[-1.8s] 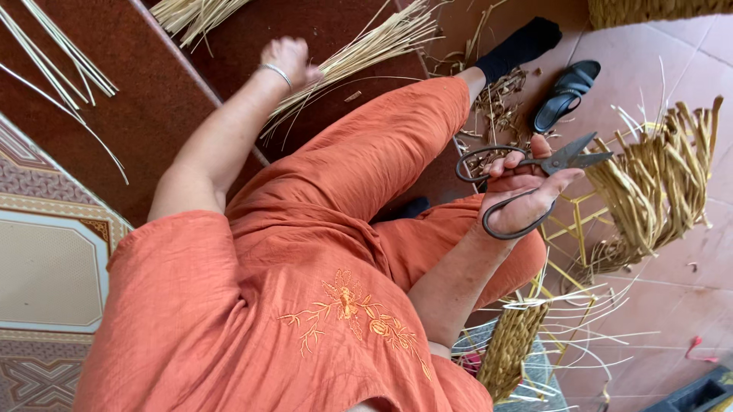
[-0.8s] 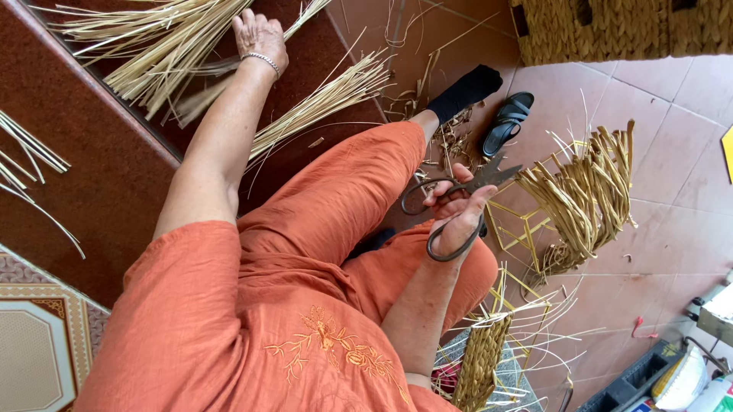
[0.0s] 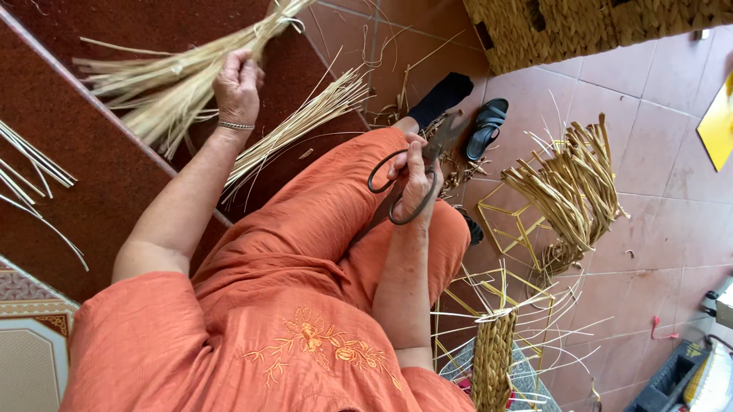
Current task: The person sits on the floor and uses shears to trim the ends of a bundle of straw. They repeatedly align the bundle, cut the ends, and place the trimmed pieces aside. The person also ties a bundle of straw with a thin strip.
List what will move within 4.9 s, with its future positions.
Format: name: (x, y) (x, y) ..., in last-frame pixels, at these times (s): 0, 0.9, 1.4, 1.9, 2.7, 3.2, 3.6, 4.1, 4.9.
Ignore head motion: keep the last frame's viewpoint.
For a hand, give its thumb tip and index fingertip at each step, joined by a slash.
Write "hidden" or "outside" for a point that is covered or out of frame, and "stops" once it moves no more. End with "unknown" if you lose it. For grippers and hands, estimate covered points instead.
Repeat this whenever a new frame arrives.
black metal shears: (424, 158) (430, 162) (464, 192) (492, 194) (500, 166) (511, 205) (489, 205) (481, 211) (490, 229)
thin bundle of long straw: (273, 25) (399, 112) (506, 191) (476, 193) (448, 166) (472, 196) (450, 206) (492, 245) (502, 240)
single thin straw strip: hidden hidden hidden (546, 121) (34, 180) hidden hidden hidden hidden
left hand: (256, 49)/(262, 45) (351, 127)/(349, 123) (397, 171)/(398, 169) (316, 31)/(319, 47) (60, 124)/(63, 131) (280, 115)/(282, 112) (318, 122)/(318, 109) (471, 190)/(464, 179) (433, 200)/(432, 201)
right hand: (418, 144)/(411, 136) (398, 157)/(418, 138) (433, 181)/(452, 168) (468, 177)/(479, 165) (467, 136)/(481, 119) (495, 193)/(510, 180) (467, 192)/(488, 179) (445, 201)/(467, 187) (458, 208)/(488, 204)

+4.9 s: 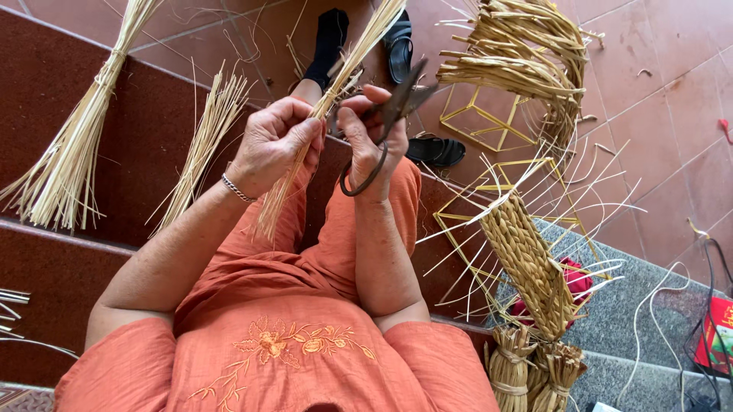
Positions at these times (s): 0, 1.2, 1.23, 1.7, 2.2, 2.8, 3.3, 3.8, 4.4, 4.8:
black metal shears: (389, 114) (370, 126) (371, 124) (333, 129) (340, 126) (377, 118) (382, 124) (342, 128) (378, 116) (365, 118)
thin bundle of long straw: (329, 101) (321, 91) (322, 89) (329, 74) (333, 82) (327, 104) (304, 80) (313, 97) (284, 78) (319, 107)
thin straw tie: hidden hidden hidden hidden hidden hidden hidden (305, 117) (286, 76) (317, 107)
left hand: (315, 122)/(318, 124) (306, 122)/(312, 121) (306, 124)/(312, 122) (304, 114)/(311, 100) (304, 119)/(311, 113) (309, 133)/(315, 132) (294, 109)/(292, 113) (294, 112)/(303, 124) (278, 88)/(287, 76) (311, 119)/(319, 97)
right hand: (346, 116)/(368, 92) (337, 117)/(354, 100) (339, 116)/(356, 100) (317, 127)/(325, 119) (320, 127)/(324, 117) (347, 117)/(351, 106) (344, 118)/(362, 99) (309, 131)/(328, 109) (344, 114)/(354, 106) (325, 120)/(343, 107)

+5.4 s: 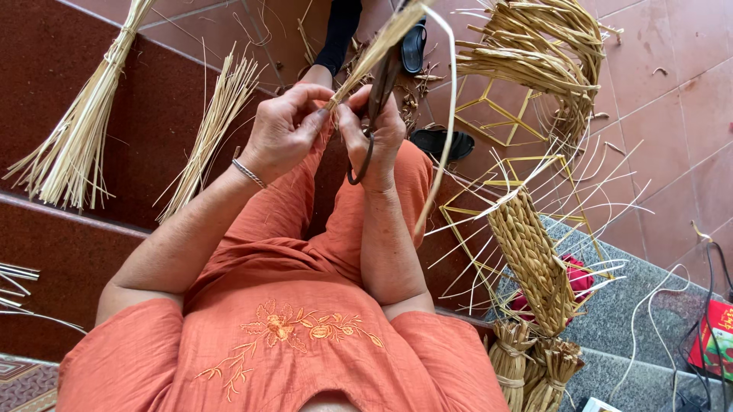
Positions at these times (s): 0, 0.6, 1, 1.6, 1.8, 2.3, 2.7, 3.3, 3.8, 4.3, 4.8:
black metal shears: (376, 105) (378, 101) (326, 124) (329, 119) (330, 117) (329, 113) (384, 99) (392, 107) (398, 111) (398, 108) (411, 112)
thin bundle of long straw: (336, 101) (314, 74) (294, 55) (303, 65) (302, 63) (308, 74) (301, 77) (311, 82) (314, 83) (310, 76) (314, 75)
thin straw tie: (336, 101) (316, 70) (294, 50) (306, 55) (305, 55) (314, 61) (303, 72) (333, 92) hidden hidden hidden
left hand: (324, 116)/(330, 101) (308, 90)/(312, 73) (294, 70)/(295, 48) (302, 78)/(305, 59) (300, 80)/(305, 62) (307, 88)/(313, 70) (297, 96)/(305, 75) (310, 101)/(313, 81) (313, 99)/(312, 91) (303, 88)/(310, 87) (303, 88)/(312, 92)
right hand: (343, 105)/(354, 102) (355, 99)/(359, 87) (351, 105)/(305, 130) (349, 103)/(308, 124) (342, 104)/(310, 124) (337, 112)/(309, 119) (371, 106)/(354, 97) (358, 97)/(372, 92) (363, 100)/(379, 91) (363, 96)/(377, 95) (400, 96)/(395, 82)

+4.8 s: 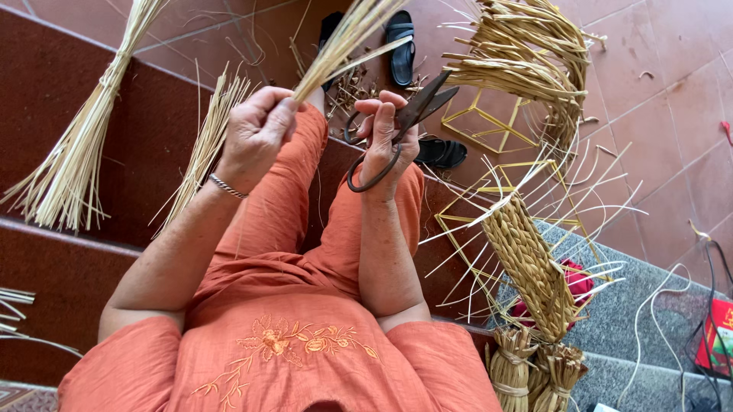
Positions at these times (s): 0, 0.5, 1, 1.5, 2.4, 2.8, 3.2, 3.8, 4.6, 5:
black metal shears: (399, 124) (418, 126) (408, 116) (409, 121) (502, 183) (547, 251) (545, 276) (540, 253) (509, 219) (504, 219)
thin bundle of long straw: (304, 92) (312, 105) (326, 130) (348, 135) (437, 167) (466, 211) (457, 199) (464, 201) (482, 197) (470, 204)
left hand: (292, 105)/(302, 108) (283, 131)/(283, 126) (291, 152)/(288, 144) (299, 170)/(304, 159) (264, 97)/(273, 92) (257, 87)/(260, 83) (365, 158)/(363, 154) (362, 163)/(365, 148) (353, 204)/(356, 203) (357, 218)/(370, 204)
right hand: (387, 109)/(383, 96) (412, 108)/(409, 91) (397, 107)/(388, 95) (393, 111)/(391, 98) (503, 165)/(503, 154) (558, 241)/(560, 230) (562, 268)/(567, 260) (555, 243)/(556, 233) (507, 208)/(511, 183) (497, 199)/(499, 186)

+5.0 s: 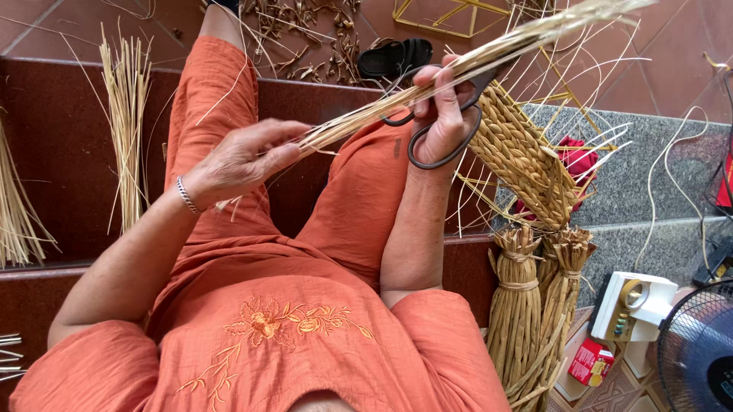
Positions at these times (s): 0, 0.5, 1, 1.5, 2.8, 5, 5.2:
black metal shears: (464, 97) (437, 86) (432, 87) (456, 100) (478, 107) (487, 111) (487, 111)
thin bundle of long straw: (418, 92) (382, 92) (377, 95) (393, 101) (442, 96) (457, 102) (455, 102)
left hand: (294, 150)/(306, 129) (354, 103)/(354, 94) (340, 88)/(340, 91) (245, 41)/(246, 56) (308, 103)/(312, 112) unknown
right hand: (449, 75)/(449, 57) (419, 65)/(408, 46) (402, 69)/(401, 55) (433, 73)/(432, 64) (466, 83)/(466, 71) (479, 85)/(462, 89) (479, 84)/(461, 88)

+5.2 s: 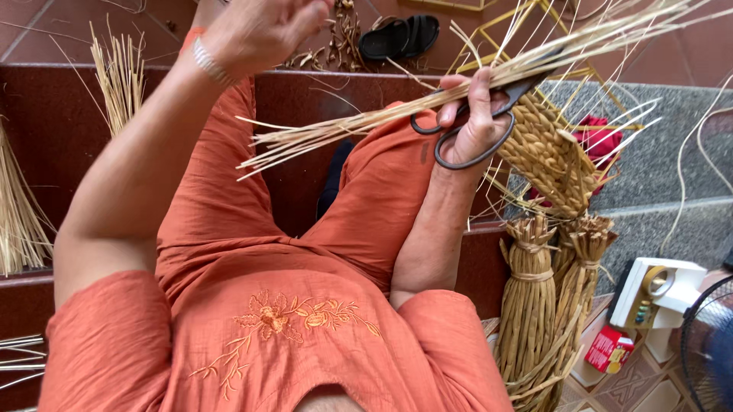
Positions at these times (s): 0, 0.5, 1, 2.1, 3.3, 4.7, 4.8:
black metal shears: (498, 101) (492, 105) (496, 111) (495, 106) (388, 58) (355, 68) (354, 63)
thin bundle of long straw: (464, 92) (461, 94) (456, 102) (455, 84) (322, 64) (292, 55) (286, 57)
left hand: (325, 14)/(326, 13) (324, 105)/(327, 110) (232, 80)/(239, 92) (291, 141)/(302, 152) (278, 105)/(288, 104) (276, 100)/(266, 104) (268, 90)/(268, 95)
right hand: (489, 71)/(470, 76) (487, 74)/(469, 79) (497, 81)/(474, 89) (502, 79)/(486, 69) (337, 60)/(355, 49) (305, 68)/(327, 56) (307, 67)/(325, 57)

